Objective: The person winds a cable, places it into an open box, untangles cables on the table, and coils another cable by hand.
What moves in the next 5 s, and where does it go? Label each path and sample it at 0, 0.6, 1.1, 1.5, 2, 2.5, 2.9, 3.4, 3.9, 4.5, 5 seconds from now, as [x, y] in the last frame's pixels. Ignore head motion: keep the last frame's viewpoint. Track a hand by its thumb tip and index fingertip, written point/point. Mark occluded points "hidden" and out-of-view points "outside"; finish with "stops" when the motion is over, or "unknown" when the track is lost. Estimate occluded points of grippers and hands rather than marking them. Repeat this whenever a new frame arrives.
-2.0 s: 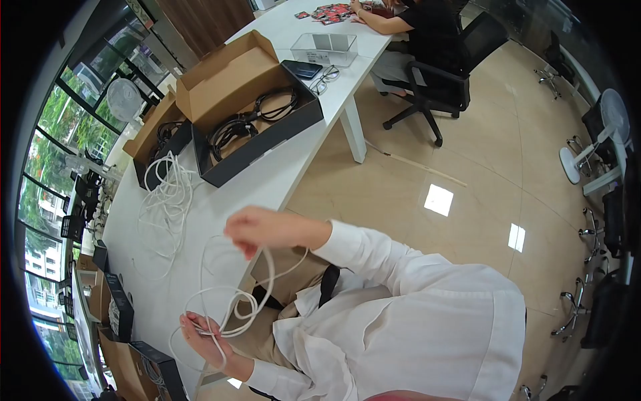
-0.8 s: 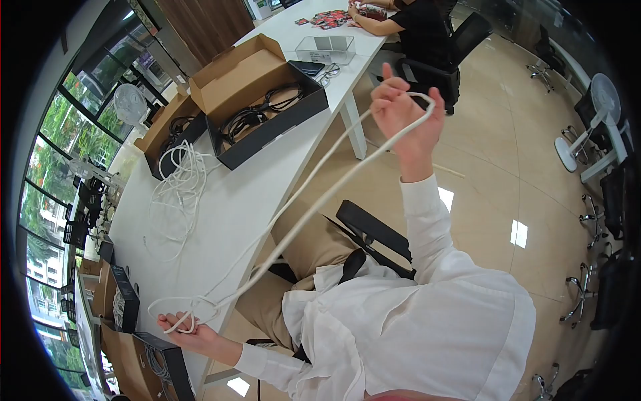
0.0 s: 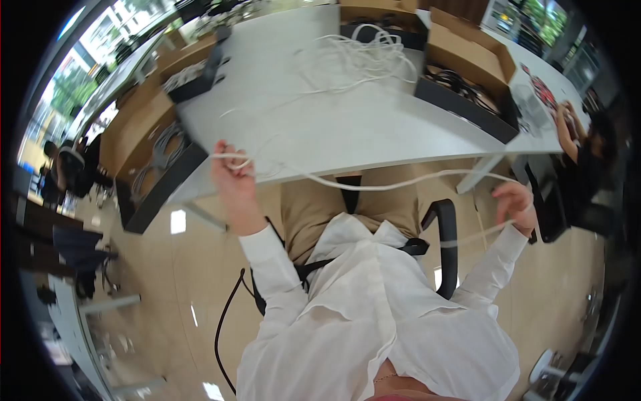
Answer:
white network cable: [325, 183] [325, 179] [357, 172] [378, 202] [382, 202] [348, 201] [341, 183] [335, 219] [343, 188] [310, 159] [329, 173]
left hand: [218, 146]/[224, 143] [254, 150]/[267, 138] [332, 158]/[343, 134] [347, 173]/[352, 173] [356, 175]/[340, 177] [252, 146]/[242, 166] [232, 160]/[227, 181] [298, 171]/[295, 162] [314, 147]/[316, 147] [254, 148]/[254, 150] [223, 156]/[224, 158]
right hand: [509, 216]/[498, 192] [504, 136]/[517, 133] [380, 173]/[382, 172] [469, 131]/[464, 149] [542, 160]/[480, 115] [517, 154]/[527, 134] [501, 179]/[491, 162] [518, 152]/[526, 127] [353, 216]/[347, 198] [559, 158]/[560, 160] [562, 173]/[561, 167]

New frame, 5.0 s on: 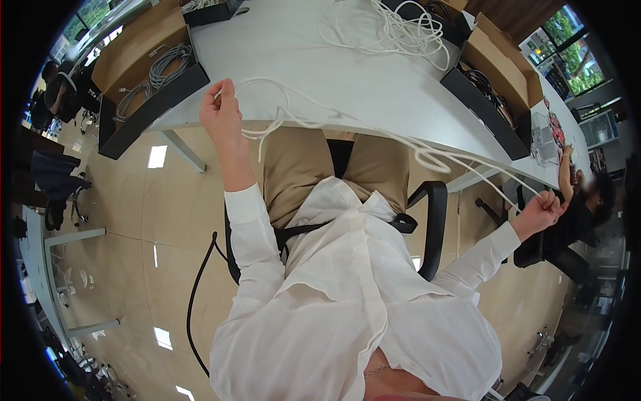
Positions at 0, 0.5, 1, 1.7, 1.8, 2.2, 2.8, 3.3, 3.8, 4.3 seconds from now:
white network cable: [346, 127] [331, 104] [377, 158] [327, 127] [327, 125] [361, 132] [364, 141] [357, 135] [336, 155] [361, 151]
left hand: [229, 81]/[230, 84] [270, 75]/[270, 77] [360, 128]/[361, 123] [241, 115]/[240, 110] [250, 121]/[247, 111] [291, 128]/[273, 96] [305, 121]/[316, 106] [329, 136]/[333, 110] [309, 122]/[300, 100] [339, 126]/[342, 100]
right hand: [562, 207]/[563, 202] [485, 214]/[473, 219] [435, 142]/[427, 120] [478, 104]/[484, 102] [451, 105]/[462, 96] [439, 103]/[449, 80] [388, 130]/[384, 120] [368, 134]/[368, 130] [344, 166]/[341, 155] [394, 117]/[393, 121]

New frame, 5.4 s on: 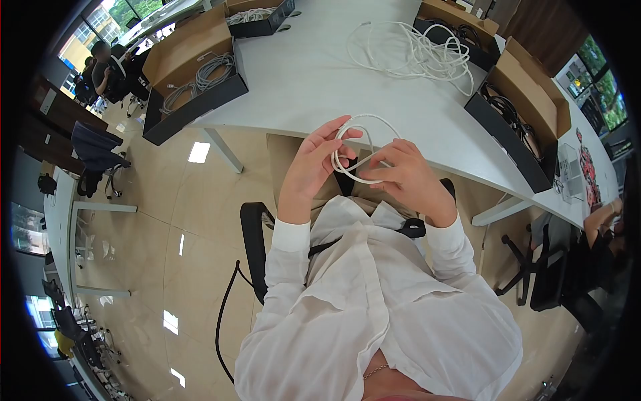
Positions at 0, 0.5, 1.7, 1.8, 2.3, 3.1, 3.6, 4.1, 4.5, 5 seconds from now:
white network cable: [366, 155] [382, 169] [387, 176] [389, 177] [380, 161] [354, 135] [385, 144] [417, 185] [435, 192] [430, 220]
left hand: [337, 136]/[348, 117] [344, 148]/[362, 125] [352, 136]/[366, 147] [345, 132]/[357, 142] [311, 123]/[317, 133] [283, 130]/[296, 113] [331, 126]/[349, 118] [373, 132]/[386, 133] [402, 144]/[396, 172] [416, 162]/[428, 183]
right hand: [376, 186]/[367, 175] [386, 156]/[376, 149] [401, 135]/[393, 143] [394, 139]/[389, 146] [399, 161]/[388, 168] [376, 147]/[361, 140] [407, 138]/[390, 135] [449, 162]/[428, 171] [477, 177]/[456, 197] [480, 180]/[455, 197]

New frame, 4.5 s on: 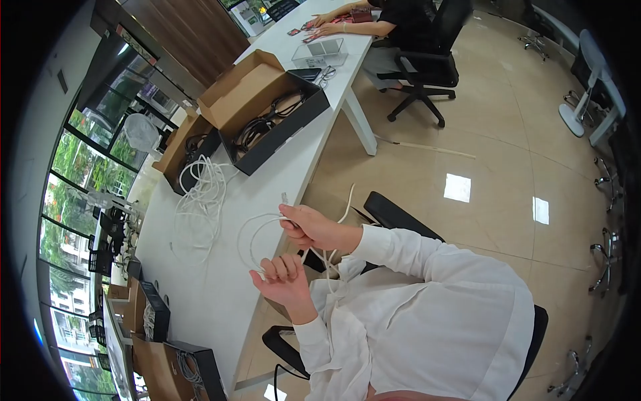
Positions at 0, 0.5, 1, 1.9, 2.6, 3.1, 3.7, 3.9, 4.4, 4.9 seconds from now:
white network cable: [290, 246] [311, 255] [299, 249] [268, 245] [255, 231] [251, 208] [244, 222] [246, 211] [261, 201] [283, 171]
left hand: [250, 269]/[272, 276] [262, 263]/[281, 253] [246, 270]/[262, 276] [244, 274]/[262, 267] [300, 252]/[298, 245] [287, 234]/[291, 235] [263, 261]/[276, 258] [264, 256]/[277, 253] [267, 251]/[280, 250] [258, 248]/[254, 257]
right hand: [281, 206]/[297, 227] [281, 205]/[297, 227] [272, 224]/[282, 250] [244, 197]/[264, 207] [239, 173]/[254, 193] [246, 149]/[255, 168] [232, 167]/[246, 183] [238, 158]/[249, 176] [262, 142]/[271, 162] [299, 120]/[303, 141]

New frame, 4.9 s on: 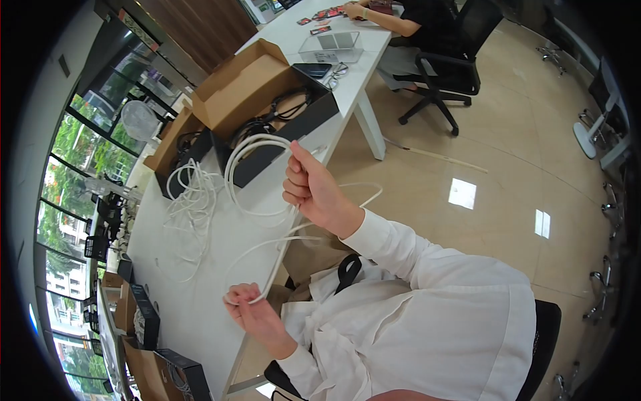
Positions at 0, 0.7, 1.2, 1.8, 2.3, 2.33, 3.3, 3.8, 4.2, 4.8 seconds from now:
white network cable: [275, 209] [310, 219] [315, 222] [320, 203] [359, 205] [358, 207] [283, 241] [257, 243] [263, 256] [278, 264]
left hand: [245, 295]/[241, 304] [176, 367]/[174, 363] [141, 322]/[142, 322] [114, 248]/[113, 238] [235, 244]/[230, 227] [280, 254]/[276, 235] [245, 213]/[276, 196] [228, 226]/[244, 212] [239, 230]/[248, 231] [251, 227]/[262, 208]
right hand: [298, 142]/[302, 171] [366, 124]/[362, 151] [440, 88]/[430, 105] [377, 103]/[381, 122] [371, 101]/[369, 123] [373, 100]/[370, 123] [302, 264]/[314, 252] [298, 258]/[295, 254] [300, 276]/[278, 267] [289, 214]/[297, 230]

